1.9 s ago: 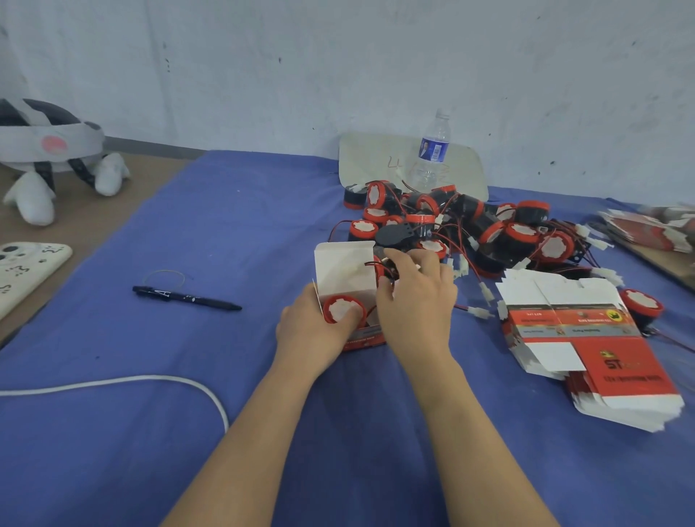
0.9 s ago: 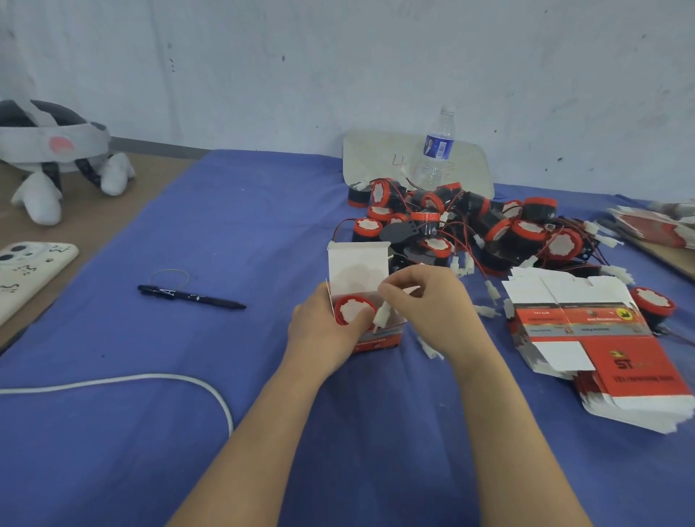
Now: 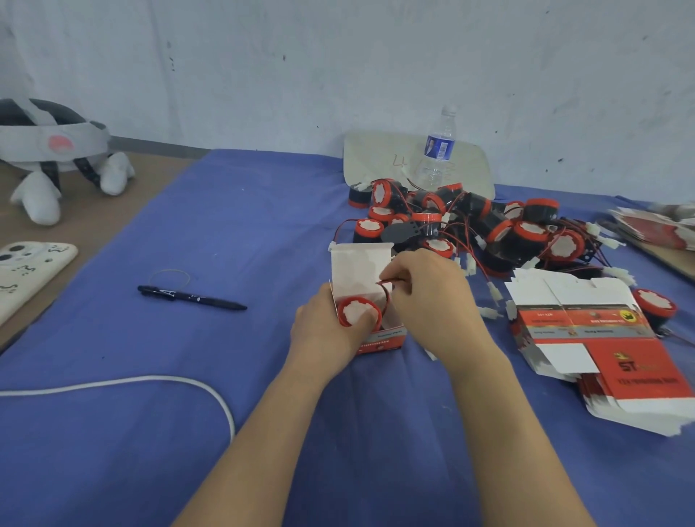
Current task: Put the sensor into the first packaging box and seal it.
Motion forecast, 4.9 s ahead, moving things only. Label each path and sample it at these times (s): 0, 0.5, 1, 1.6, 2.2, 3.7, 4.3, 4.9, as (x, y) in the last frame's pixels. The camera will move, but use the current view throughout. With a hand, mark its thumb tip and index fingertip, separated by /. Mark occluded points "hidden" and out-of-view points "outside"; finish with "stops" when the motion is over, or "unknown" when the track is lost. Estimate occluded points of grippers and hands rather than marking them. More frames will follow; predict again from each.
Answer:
red packaging box: (369, 326) (369, 327) (369, 327) (367, 327) (370, 328) (370, 322) (363, 312) (365, 316)
left hand: (377, 304)/(358, 296) (373, 304)/(358, 300) (374, 303)/(356, 292) (372, 302)/(354, 292) (374, 304)/(356, 298) (367, 300)/(331, 277) (344, 296)/(329, 267) (328, 296)/(352, 291)
right hand: (404, 280)/(382, 269) (398, 310)/(388, 317) (385, 295)/(386, 265) (389, 295)/(387, 288) (398, 298)/(376, 294) (392, 297)/(413, 268) (376, 304)/(404, 247) (372, 312)/(361, 284)

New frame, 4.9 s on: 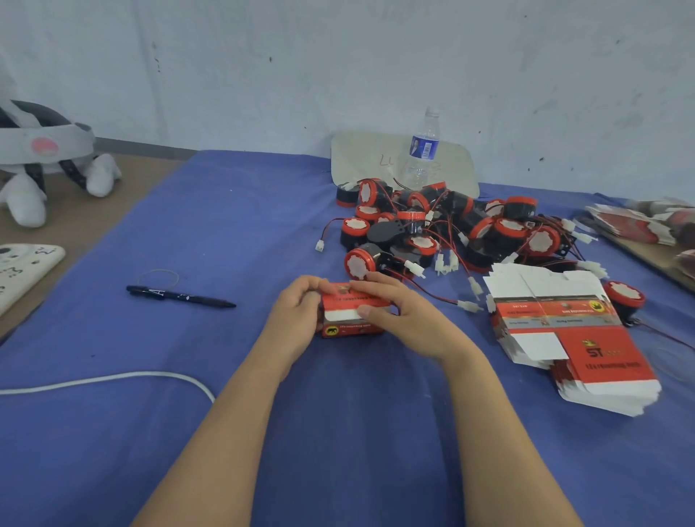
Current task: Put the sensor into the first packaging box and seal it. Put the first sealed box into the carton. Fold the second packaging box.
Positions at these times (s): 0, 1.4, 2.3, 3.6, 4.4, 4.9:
red packaging box: (564, 322) (564, 322) (564, 322) (571, 253) (352, 272) (373, 282)
left hand: (315, 292)/(337, 287) (338, 296)/(334, 269) unknown
right hand: (357, 307)/(347, 280) (361, 296)/(362, 264) unknown

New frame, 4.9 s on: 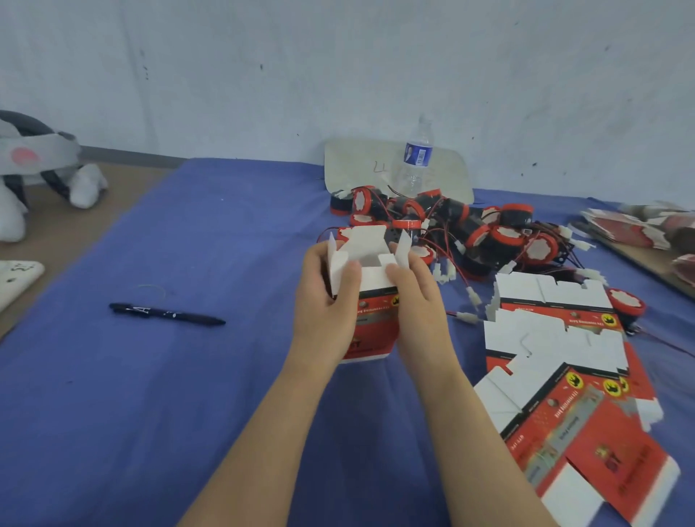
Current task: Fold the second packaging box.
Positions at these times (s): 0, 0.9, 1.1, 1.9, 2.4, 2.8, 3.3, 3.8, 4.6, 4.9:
red packaging box: (369, 296) (361, 277) (373, 288) (380, 294) (375, 304) (370, 312) (366, 293) (383, 283) (351, 302) (354, 292)
left hand: (349, 261)/(348, 248) (331, 250)/(306, 227) (394, 282)/(330, 223) (376, 276)/(356, 269) (344, 267)/(368, 270) (356, 295)/(362, 275) (350, 289)/(353, 253) (400, 297)/(384, 294) (346, 299)/(339, 271) (340, 293)/(324, 254)
right hand: (385, 268)/(378, 242) (373, 265)/(364, 251) (384, 259)/(377, 252) (402, 259)/(399, 250) (396, 269)/(376, 266) (398, 277)/(383, 274) (379, 285)/(378, 266) (394, 276)/(392, 257) (358, 298)/(366, 264) (365, 295)/(373, 259)

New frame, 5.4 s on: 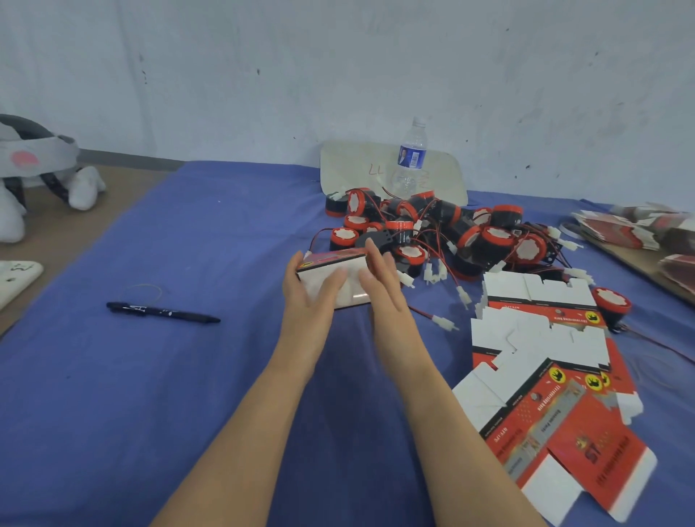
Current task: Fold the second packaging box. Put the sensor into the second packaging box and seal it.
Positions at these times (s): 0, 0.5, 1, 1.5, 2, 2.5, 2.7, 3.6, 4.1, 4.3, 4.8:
red packaging box: (339, 279) (366, 262) (335, 285) (333, 309) (319, 302) (305, 306) (304, 304) (314, 297) (328, 310) (327, 306) (333, 306)
red and black wired sensor: (351, 263) (351, 263) (351, 263) (351, 263) (351, 263) (351, 263) (351, 263) (344, 214) (326, 294) stops
left hand: (338, 270)/(301, 245) (336, 272)/(365, 275) (319, 269)/(317, 259) (282, 303)/(296, 293) (300, 299)/(297, 268) (281, 283)/(287, 276) (282, 290)/(280, 270) (276, 289)/(281, 266) (307, 283)/(317, 283) (317, 291)/(288, 269) (321, 290)/(300, 275)
right hand: (355, 271)/(361, 238) (342, 276)/(377, 234) (312, 326)/(296, 307) (360, 298)/(360, 289) (334, 302)/(339, 285) (319, 300)/(317, 262) (314, 300)/(324, 261) (346, 218)/(351, 206) (340, 281)/(333, 284) (343, 281)/(339, 286) (392, 293)/(397, 311)

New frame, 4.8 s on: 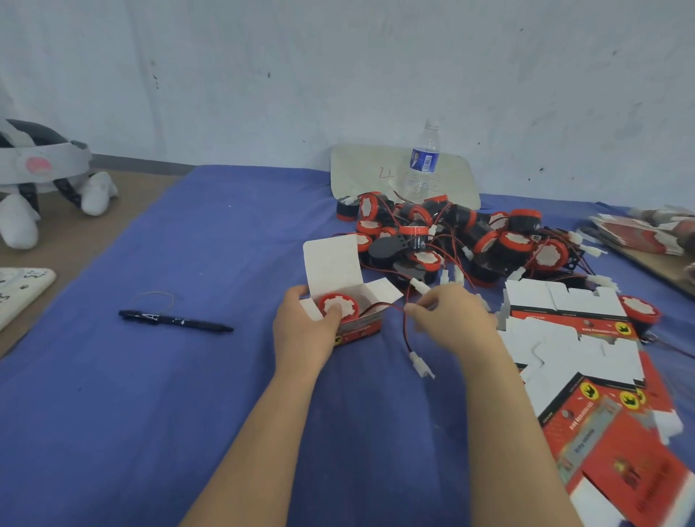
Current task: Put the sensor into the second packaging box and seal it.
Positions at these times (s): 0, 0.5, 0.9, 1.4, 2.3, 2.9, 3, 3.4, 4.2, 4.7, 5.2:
left hand: (336, 299)/(314, 283) (338, 298)/(320, 287) (337, 300)/(321, 288) (337, 299)/(320, 289) (339, 298)/(322, 288) (341, 301)/(324, 289) (340, 302)/(324, 290) (339, 301)/(321, 289) (341, 300)/(323, 289) stops
right hand: (409, 303)/(415, 320) (357, 292)/(345, 282) (373, 280)/(376, 255) (393, 283)/(377, 270) (364, 289)/(349, 289) (372, 281)/(360, 262) (382, 282)/(372, 270) (391, 275)/(382, 270) (375, 278)/(364, 274) (359, 292)/(351, 294) (369, 286)/(364, 287)

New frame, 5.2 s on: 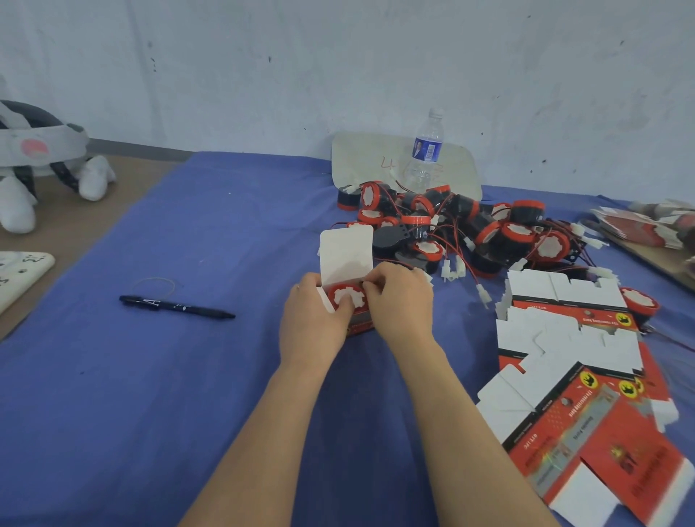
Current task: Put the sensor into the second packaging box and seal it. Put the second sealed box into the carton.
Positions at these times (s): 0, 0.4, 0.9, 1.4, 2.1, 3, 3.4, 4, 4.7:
red packaging box: (356, 308) (357, 308) (355, 301) (356, 308) (364, 307) (364, 310) (363, 313) (424, 203) hidden
left hand: (345, 289)/(329, 279) (349, 291)/(313, 257) (359, 292)/(351, 282) (337, 294)/(308, 243) (359, 313)/(362, 286) (353, 295)/(358, 280) (343, 298)/(362, 289) (399, 195)/(378, 157) unknown
right hand: (371, 274)/(366, 275) (380, 296)/(386, 264) (381, 293)/(375, 279) (364, 301)/(362, 286) (358, 321)/(357, 281) (373, 299)/(363, 283) (374, 292)/(362, 291) (453, 200)/(457, 173) unknown

